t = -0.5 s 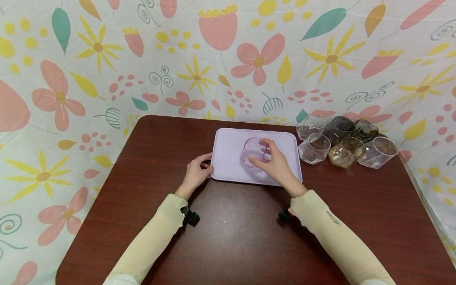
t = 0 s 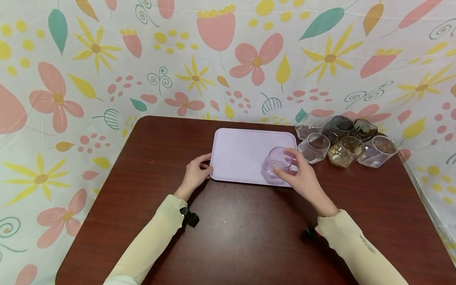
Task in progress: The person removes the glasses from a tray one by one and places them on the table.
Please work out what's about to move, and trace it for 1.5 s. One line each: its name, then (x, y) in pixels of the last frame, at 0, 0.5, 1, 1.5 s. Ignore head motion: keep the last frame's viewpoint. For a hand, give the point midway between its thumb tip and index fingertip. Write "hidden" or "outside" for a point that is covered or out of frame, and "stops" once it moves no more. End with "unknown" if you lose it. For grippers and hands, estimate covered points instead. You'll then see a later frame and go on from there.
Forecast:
translucent purple glass: (277, 164) (305, 171) (323, 175) (324, 174)
right hand: (287, 161) (315, 169) (334, 171) (335, 171)

